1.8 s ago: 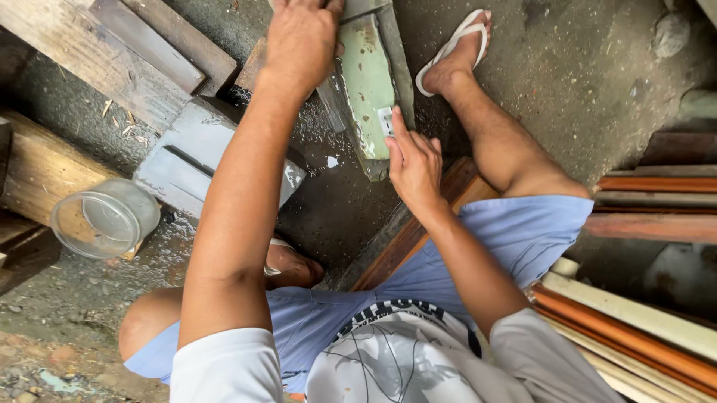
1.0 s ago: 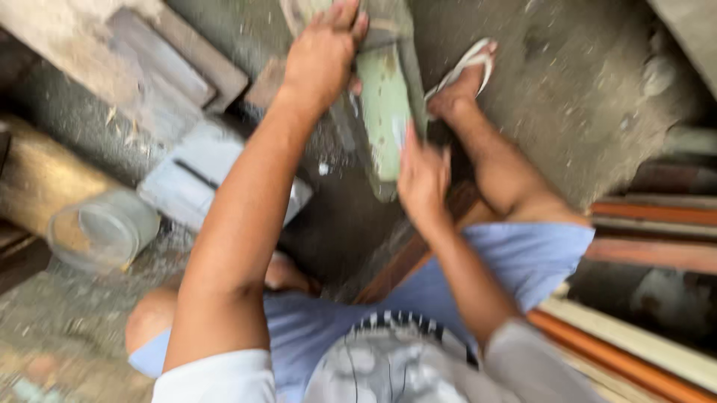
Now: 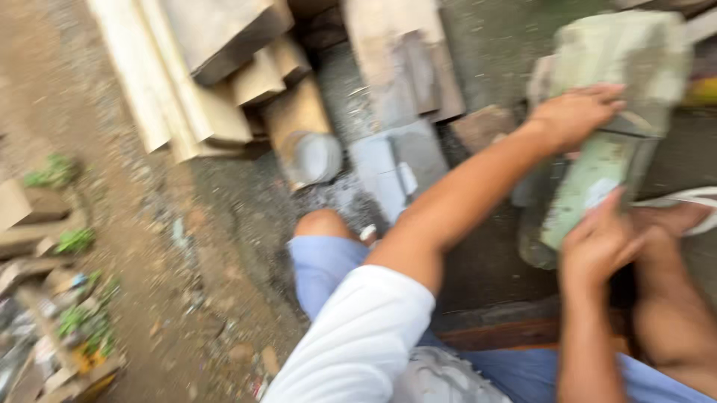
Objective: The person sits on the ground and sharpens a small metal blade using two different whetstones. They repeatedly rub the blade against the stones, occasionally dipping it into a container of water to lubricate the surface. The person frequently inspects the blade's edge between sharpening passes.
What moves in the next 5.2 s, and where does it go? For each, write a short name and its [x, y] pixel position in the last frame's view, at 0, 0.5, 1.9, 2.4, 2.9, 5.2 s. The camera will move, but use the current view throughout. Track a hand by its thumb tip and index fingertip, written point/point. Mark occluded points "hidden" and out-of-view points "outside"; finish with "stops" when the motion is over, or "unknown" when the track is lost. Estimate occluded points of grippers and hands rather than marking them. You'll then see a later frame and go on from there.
small slotted metal blade: [599, 196] [590, 225] [577, 216] [606, 156] [588, 198] [576, 229]
left hand: [556, 139]/[600, 102] [578, 138]/[631, 108] [573, 121]/[604, 84] [556, 151]/[562, 132] [566, 139]/[570, 118] [557, 136]/[564, 119]
right hand: [571, 198]/[583, 178] [591, 216]/[588, 209] [583, 205]/[615, 179] [593, 186]/[620, 163] [584, 210]/[610, 183] [583, 218]/[610, 196]

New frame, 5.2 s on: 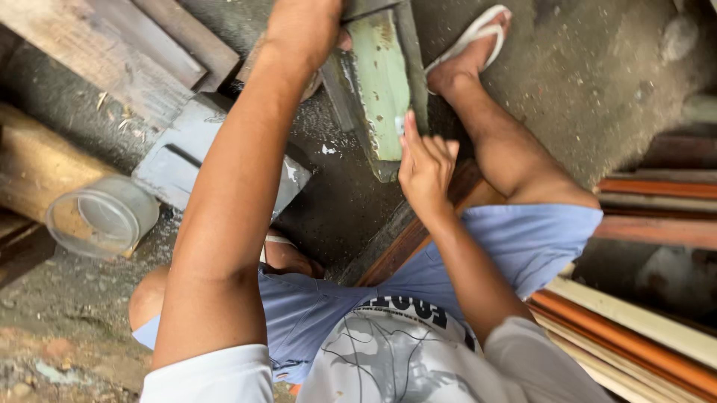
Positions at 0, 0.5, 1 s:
small slotted metal blade: [400, 127] [378, 29] [395, 113]
right hand: [400, 111]/[407, 77] [390, 82]/[393, 47] [396, 107]/[400, 72]

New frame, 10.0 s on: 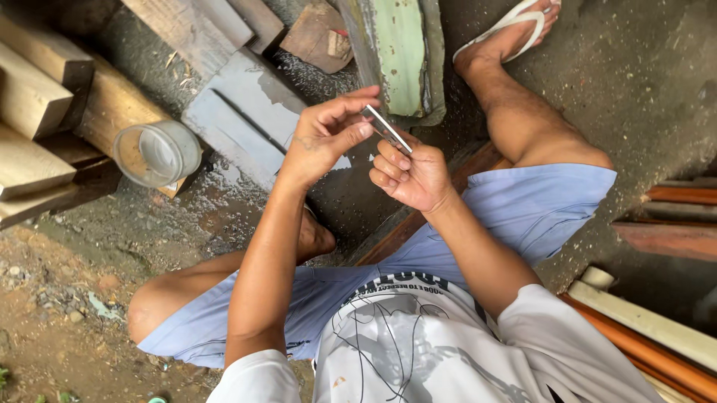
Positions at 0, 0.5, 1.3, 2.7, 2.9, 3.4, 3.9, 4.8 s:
small slotted metal blade: [388, 130] [359, 160] [341, 178] [346, 181] [348, 185] [344, 192] [359, 201] [356, 206]
left hand: [368, 124]/[374, 101] [331, 159]/[334, 155] [323, 180]/[324, 174] [355, 179]/[329, 166] [359, 182]/[331, 167] [360, 197]/[334, 183] [359, 198]/[335, 187] [318, 202]/[332, 183]
right hand: [407, 134]/[379, 118] [367, 180]/[356, 155] [358, 186]/[349, 176] [361, 189]/[355, 176] [360, 193]/[354, 181] [360, 204]/[354, 191] [369, 198]/[361, 189] [362, 211]/[350, 192]

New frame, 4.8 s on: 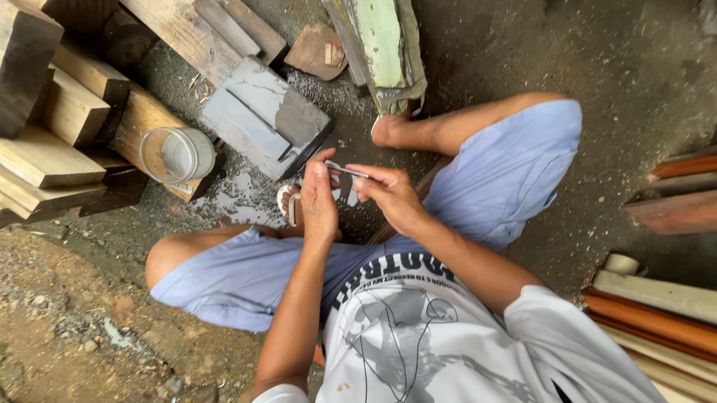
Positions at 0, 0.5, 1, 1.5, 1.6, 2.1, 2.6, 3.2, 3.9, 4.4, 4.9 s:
small slotted metal blade: [347, 170] [347, 195] [360, 214] [472, 153] [471, 133] [479, 87] [544, 57] [537, 69] [498, 95] [470, 122] [462, 108]
left hand: [310, 159]/[325, 149] [333, 181]/[346, 173] [338, 196]/[340, 172] [321, 107]/[325, 92] [321, 101]/[323, 88] [264, 111]/[273, 95] [208, 71]/[212, 64] [243, 65]/[243, 58] [254, 68]/[257, 62] [284, 63]/[285, 60] [369, 87]/[356, 81]
right hand: [353, 175]/[343, 161] [362, 203]/[351, 195] [378, 219]/[374, 218] [471, 162]/[471, 159] [475, 155]/[475, 152] [490, 101]/[490, 98] [539, 83]/[539, 87] [540, 98]/[541, 98] [500, 116]/[501, 113] [491, 150]/[492, 145] [452, 122]/[457, 118]

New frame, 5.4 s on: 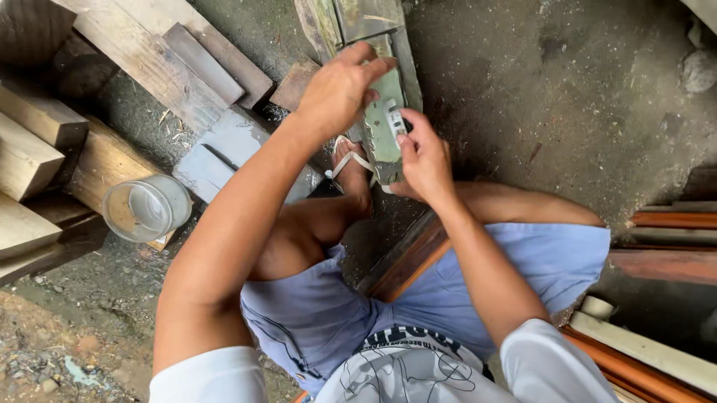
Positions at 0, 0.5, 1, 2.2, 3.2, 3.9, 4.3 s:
small slotted metal blade: [397, 124] [398, 112] [425, 137] [433, 137] [424, 142] [434, 155] [434, 153]
left hand: [377, 95]/[396, 66] [389, 100]/[399, 97] [426, 118]/[426, 111] [436, 115]/[439, 106] [431, 116]/[433, 108] [437, 148]/[443, 146] [429, 130]/[433, 130]
right hand: [409, 139]/[410, 115] [400, 136]/[403, 109] [427, 147]/[429, 131] [430, 158]/[436, 132] [422, 162]/[428, 138] [444, 173]/[448, 148] [434, 156]/[437, 132]

